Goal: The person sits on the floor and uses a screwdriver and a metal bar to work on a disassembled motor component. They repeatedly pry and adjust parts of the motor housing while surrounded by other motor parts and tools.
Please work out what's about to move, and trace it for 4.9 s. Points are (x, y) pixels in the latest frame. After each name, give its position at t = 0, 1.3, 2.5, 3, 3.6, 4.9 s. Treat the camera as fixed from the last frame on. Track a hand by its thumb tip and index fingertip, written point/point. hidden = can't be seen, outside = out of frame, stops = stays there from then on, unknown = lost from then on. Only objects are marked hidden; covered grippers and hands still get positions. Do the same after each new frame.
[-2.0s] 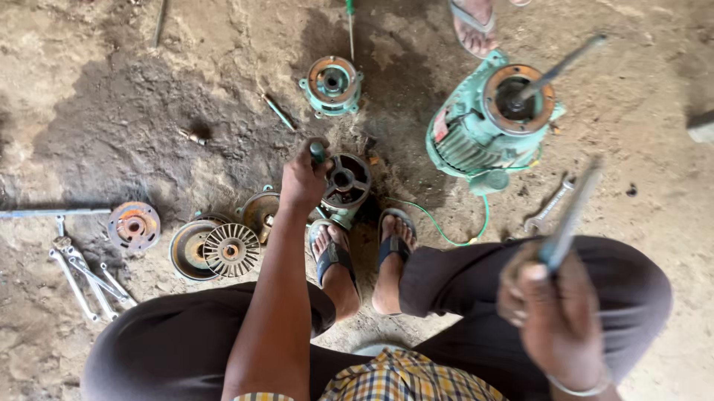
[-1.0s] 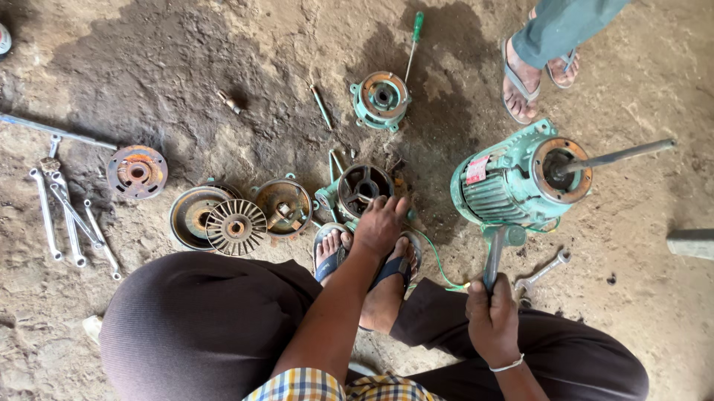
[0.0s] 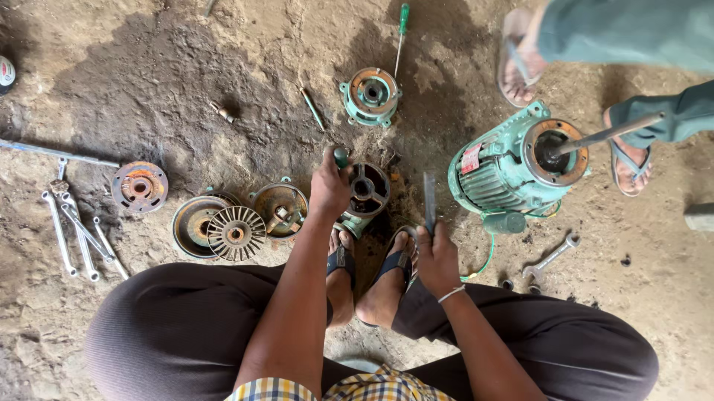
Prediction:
flat metal bar: (430, 207) (382, 163) (371, 151) (387, 155) (383, 141) (380, 116)
left hand: (342, 167)/(341, 150) (352, 177)/(343, 156) (352, 178)/(346, 158) (349, 170)/(342, 151) (348, 173)/(343, 151) (336, 167)/(330, 162)
right hand: (421, 228)/(428, 234) (385, 187)/(401, 173) (371, 178)/(379, 171) (388, 180)/(404, 175) (388, 170)/(403, 168) (385, 150)/(401, 144)

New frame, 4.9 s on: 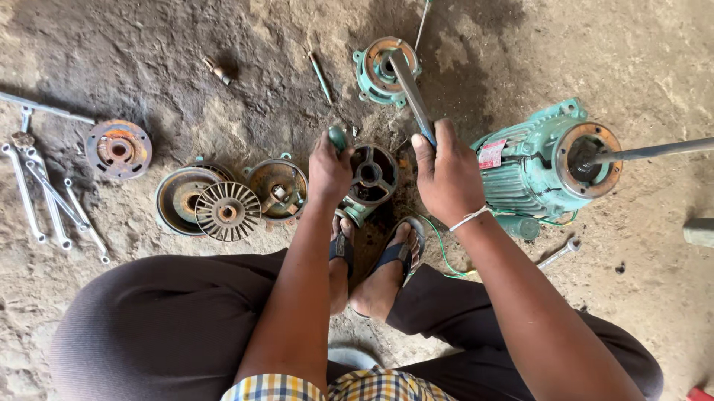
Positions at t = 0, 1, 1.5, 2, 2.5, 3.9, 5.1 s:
green-handled screwdriver: (337, 140) (326, 152) (327, 148) (310, 154) (318, 161) (395, 160) (397, 168)
flat metal bar: (414, 98) (339, 105) (351, 107) (296, 104) (346, 153) (501, 200) (460, 186)
left hand: (346, 145)/(339, 139) (338, 159)/(328, 149) (338, 151)/(334, 150) (330, 159)/(317, 153) (332, 159)/(328, 163) (408, 168)/(406, 164) (405, 174)/(405, 169)
right hand: (414, 138)/(432, 134) (363, 143)/(376, 128) (370, 139)/(385, 121) (330, 142)/(343, 128) (355, 147)/(362, 138) (488, 225)/(491, 230) (458, 210)/(471, 203)

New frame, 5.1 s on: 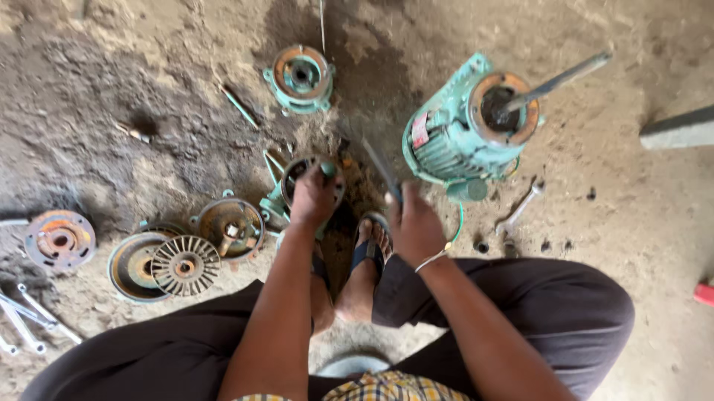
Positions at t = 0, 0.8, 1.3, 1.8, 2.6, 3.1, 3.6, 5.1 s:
green-handled screwdriver: (327, 172) (342, 159) (326, 146) (332, 149) (327, 161) (297, 140) (316, 158) (301, 157)
flat metal bar: (384, 172) (399, 150) (383, 155) (379, 156) (358, 152) (387, 153) (377, 153) (355, 149)
left hand: (336, 176)/(336, 170) (351, 166)/(345, 150) (335, 154)/(330, 145) (342, 158)/(334, 138) (340, 162)/(332, 147) (310, 147)/(297, 130) (329, 164)/(317, 146) (315, 161)/(302, 148)
right hand: (389, 196)/(401, 184) (397, 187)/(408, 181) (388, 185)/(401, 183) (383, 184)/(396, 182) (371, 176)/(380, 166) (389, 180)/(403, 173) (380, 182)/(396, 178) (366, 178)/(382, 172)

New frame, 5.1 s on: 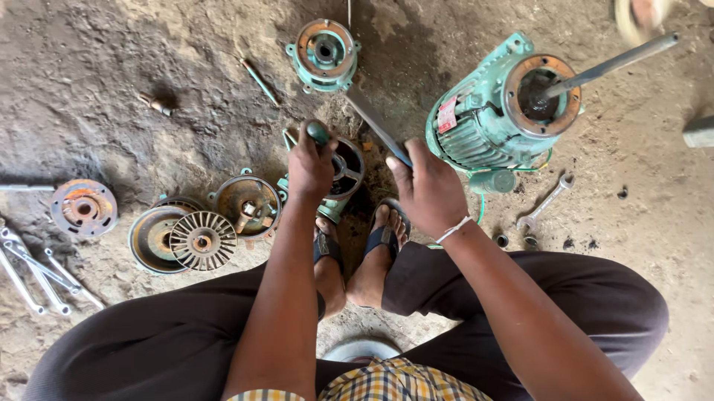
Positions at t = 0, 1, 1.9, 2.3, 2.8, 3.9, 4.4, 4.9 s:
green-handled screwdriver: (318, 135) (315, 142) (316, 147) (317, 153) (318, 161) (322, 149) (329, 112) (335, 124)
flat metal bar: (378, 128) (377, 127) (340, 130) (282, 152) (316, 152) (340, 125) (417, 133) (396, 143)
left hand: (332, 139)/(319, 126) (331, 147)/(319, 133) (334, 150)/(327, 142) (319, 152)/(322, 148) (331, 163)/(325, 147) (333, 151)/(328, 144) (336, 125)/(326, 103) (343, 136)/(331, 109)
right hand: (388, 160)/(405, 155) (387, 158)/(405, 150) (367, 159)/(379, 151) (330, 169)/(333, 154) (348, 165)/(354, 153) (359, 159)/(369, 146) (420, 167)/(438, 159) (401, 172)/(418, 167)

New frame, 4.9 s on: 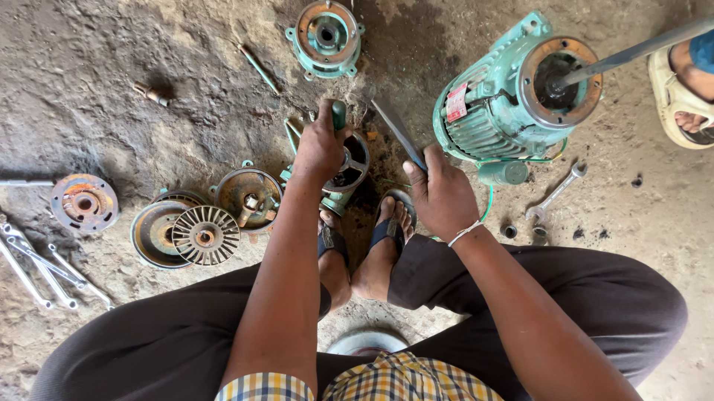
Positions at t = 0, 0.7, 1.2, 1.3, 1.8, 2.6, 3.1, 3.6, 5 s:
green-handled screwdriver: (338, 116) (347, 125) (344, 118) (347, 123) (355, 124) (381, 148) (375, 156) (325, 134) (329, 152)
flat metal bar: (400, 136) (402, 121) (384, 114) (384, 124) (398, 114) (446, 170) (393, 158) (419, 151) (381, 144)
left hand: (347, 129)/(333, 101) (346, 136)/(346, 111) (343, 126)/(334, 102) (348, 135)/(337, 104) (351, 138)/(356, 120) (355, 161)/(382, 144) (355, 161)/(366, 148) (338, 138)/(334, 130) (342, 156)/(340, 145)
right hand: (406, 166)/(424, 161) (404, 158)/(418, 156) (392, 150)/(410, 135) (389, 154)/(406, 147) (397, 145)/(414, 135) (406, 185)/(412, 185) (387, 188)/(395, 185) (406, 180)/(413, 184) (395, 172)/(413, 164)

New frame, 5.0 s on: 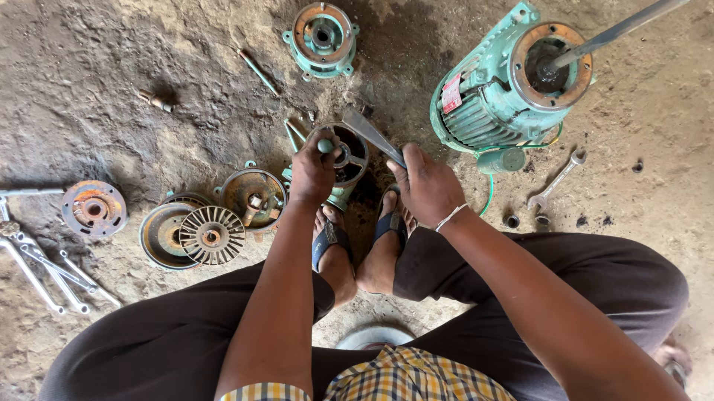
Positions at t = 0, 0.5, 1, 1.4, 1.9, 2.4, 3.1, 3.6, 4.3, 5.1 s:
green-handled screwdriver: (325, 147) (332, 157) (338, 141) (323, 136) (296, 142) (297, 140) (306, 144) (309, 125) (325, 130) (336, 132)
flat metal bar: (375, 137) (333, 151) (362, 133) (396, 123) (307, 93) (234, 94) (281, 134) (282, 63) (310, 81) (320, 123)
left hand: (337, 151)/(335, 140) (341, 154)/(343, 144) (337, 141)/(340, 129) (338, 139)/(330, 130) (315, 139)/(304, 139) (315, 142)/(311, 142) (318, 141)/(318, 142) (323, 132)/(321, 131) (335, 138)/(334, 134) (341, 141)/(344, 137)
right hand: (389, 165)/(407, 156) (360, 174)/(373, 165) (377, 161)/(390, 144) (401, 157)/(418, 145) (342, 124)/(357, 107) (280, 115)/(282, 93) (306, 125)/(303, 113) (318, 93)/(329, 78) (322, 102)/(320, 68) (344, 133)/(352, 120)

